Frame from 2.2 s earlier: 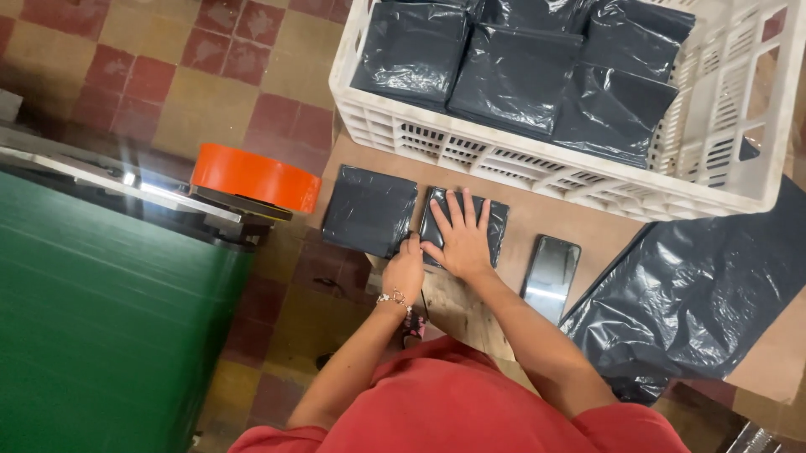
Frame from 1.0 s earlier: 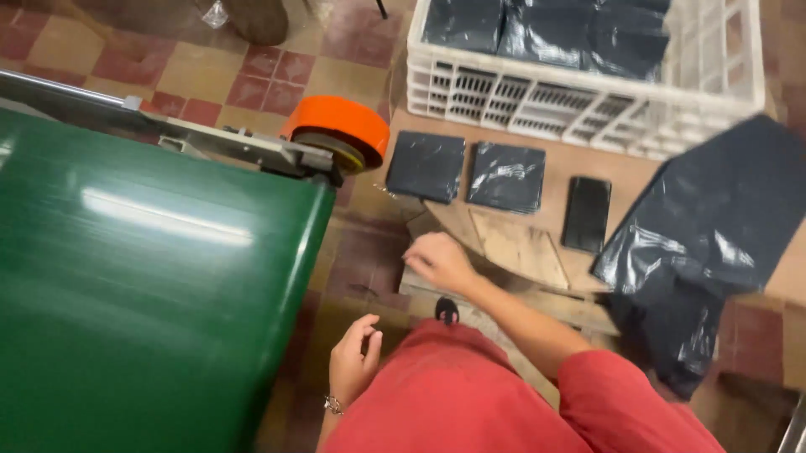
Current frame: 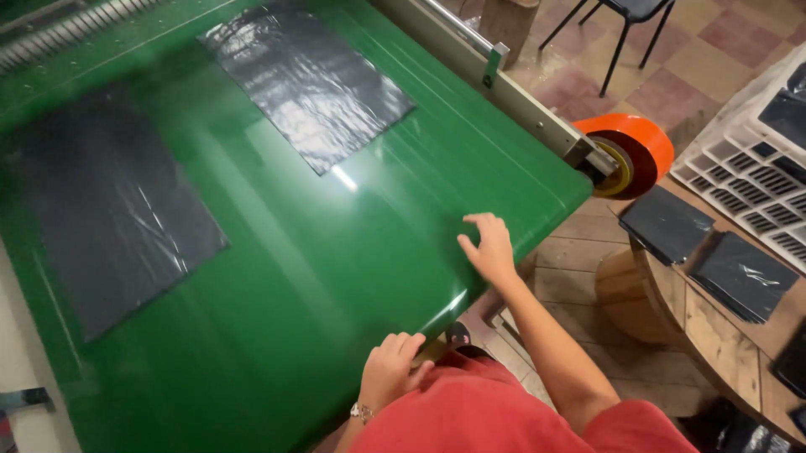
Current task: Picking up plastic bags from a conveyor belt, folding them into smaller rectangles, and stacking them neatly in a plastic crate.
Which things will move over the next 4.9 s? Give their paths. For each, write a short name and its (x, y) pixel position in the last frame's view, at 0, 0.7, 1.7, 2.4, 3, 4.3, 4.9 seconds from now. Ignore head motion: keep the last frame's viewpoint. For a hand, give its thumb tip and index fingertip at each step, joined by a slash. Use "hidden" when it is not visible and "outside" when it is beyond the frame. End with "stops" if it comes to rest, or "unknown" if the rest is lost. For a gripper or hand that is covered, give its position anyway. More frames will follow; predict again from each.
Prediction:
black plastic bag: (306, 83) (410, 178) (407, 207) (402, 197) (413, 225) (441, 237) (453, 226)
left hand: (429, 361)/(422, 342) (459, 313)/(455, 283) (328, 196)/(323, 195) (366, 195)/(374, 194) (339, 259)/(350, 248) (436, 253)/(436, 267) (423, 216)/(407, 225)
right hand: (462, 236)/(465, 219) (508, 216)/(531, 217) (427, 141)/(424, 142) (397, 155)/(396, 144) (472, 217)/(464, 213) (444, 288)/(438, 284) (484, 235)/(475, 229)

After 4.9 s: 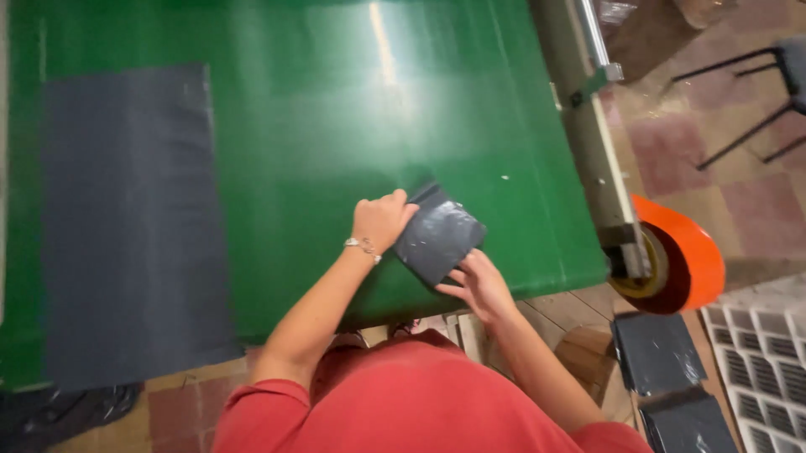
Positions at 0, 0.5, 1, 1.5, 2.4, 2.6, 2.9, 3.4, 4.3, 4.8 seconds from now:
black plastic bag: (136, 226) (136, 226) (146, 225) (180, 151) (168, 164) (153, 180) (156, 186) (157, 179) (209, 207) (258, 223)
left hand: (414, 208)/(395, 207) (267, 370)/(243, 319) (78, 350)/(84, 330) (47, 90)/(45, 84) outside/(86, 123) outside/(55, 151) (39, 182)/(25, 165) (74, 218)/(68, 219) (152, 200)/(135, 199) (184, 224)/(160, 219)
right hand: (463, 260)/(460, 248) (286, 347)/(253, 322) (194, 344)/(181, 336) (187, 93)/(196, 93) (165, 109)/(157, 100) (177, 186)/(154, 178) (191, 200)/(173, 195) (136, 224)/(105, 201) (205, 215)/(204, 214) (255, 242)/(279, 226)

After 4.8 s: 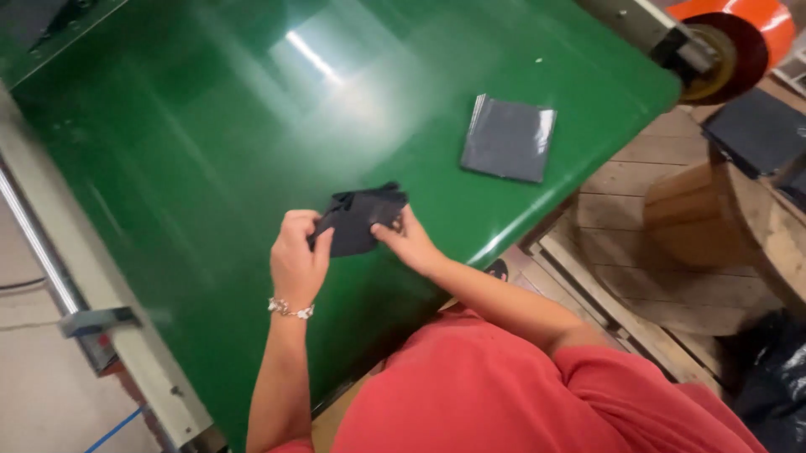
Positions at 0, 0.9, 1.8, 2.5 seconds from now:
black plastic bag: (509, 138) (507, 141) (630, 182) hidden
black plastic bag: (359, 219) (509, 134) (636, 178) outside
left hand: (331, 223)/(312, 229) (486, 119)/(468, 123) (635, 155)/(641, 144) outside
right hand: (374, 227)/(382, 206) (532, 139)/(549, 100) (648, 172)/(646, 145) outside

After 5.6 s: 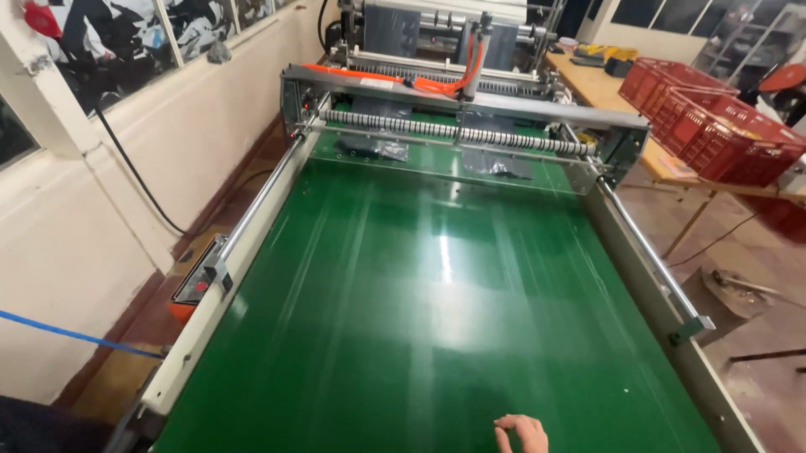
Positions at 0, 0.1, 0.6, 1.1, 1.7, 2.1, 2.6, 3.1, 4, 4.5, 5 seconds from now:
black plastic bag: (494, 154) (494, 154) (494, 154) (494, 154) (494, 154) (494, 154) (567, 371) (578, 388) (512, 372) (521, 370) (521, 394)
right hand: (498, 430)/(497, 427) (496, 430)/(494, 428) (496, 431)/(495, 426) (546, 444)/(554, 428) (600, 444)/(625, 432) (610, 448)/(644, 440) outside outside (546, 328)/(555, 305) (555, 335)/(556, 328) (577, 428)/(574, 424)

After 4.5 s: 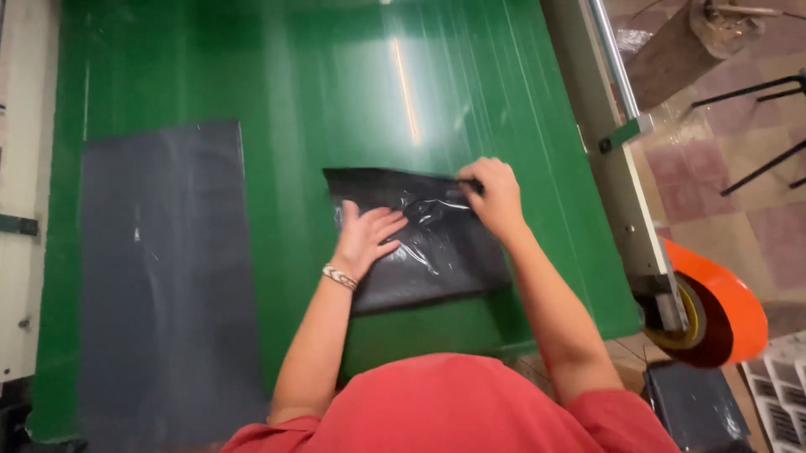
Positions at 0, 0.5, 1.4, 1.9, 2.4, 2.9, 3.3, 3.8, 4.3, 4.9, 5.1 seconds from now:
black plastic bag: (422, 239) (419, 261) (429, 293) (444, 273) (453, 268) (455, 277) (438, 290) stops
black plastic bag: (170, 289) (170, 289) (170, 289) (170, 289) (170, 289) (181, 275) (186, 279) (185, 225) (220, 215) (207, 216) (190, 235)
left hand: (349, 199)/(391, 209) (347, 242)/(355, 240) (433, 347)/(422, 339) (422, 258)/(402, 263) (414, 264)/(404, 266) (199, 410)/(196, 417) (103, 441)/(127, 449) outside/(8, 242) (115, 187)/(104, 171) (98, 171)/(162, 181) (29, 187)/(123, 198)
right hand: (463, 186)/(461, 181) (482, 287)/(476, 288) (407, 361)/(402, 341) (470, 289)/(461, 289) (414, 312)/(420, 269) (388, 341)/(378, 294) (242, 422)/(198, 406) (201, 221)/(212, 209) (181, 147)/(215, 114) (187, 153)/(193, 144) (183, 211)/(166, 199)

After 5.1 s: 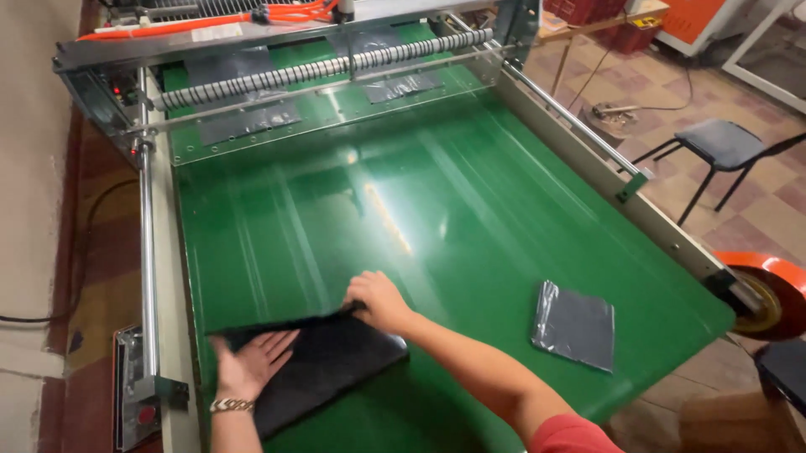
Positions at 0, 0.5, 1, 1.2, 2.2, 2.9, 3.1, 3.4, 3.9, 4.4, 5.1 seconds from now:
black plastic bag: (315, 362) (319, 363) (321, 366) (321, 372) (354, 393) (426, 375) (521, 349) (592, 318) (580, 326) (674, 355) outside
left hand: (206, 337)/(280, 330) (249, 368)/(246, 358) (252, 373)/(231, 364) (283, 370)/(255, 353) (315, 377)/(336, 412) (404, 374)/(392, 365) (485, 333)/(469, 328) (554, 304)/(542, 302) (558, 313)/(534, 308) (638, 350)/(645, 335) outside/(805, 396)
right hand: (358, 317)/(346, 308) (384, 367)/(376, 362) (386, 363)/(381, 362) (352, 389)/(346, 359) (374, 434)/(373, 440) (445, 380)/(450, 360) (551, 355)/(561, 329) (616, 320)/(634, 297) (600, 328)/(614, 302) (652, 365)/(679, 304) outside

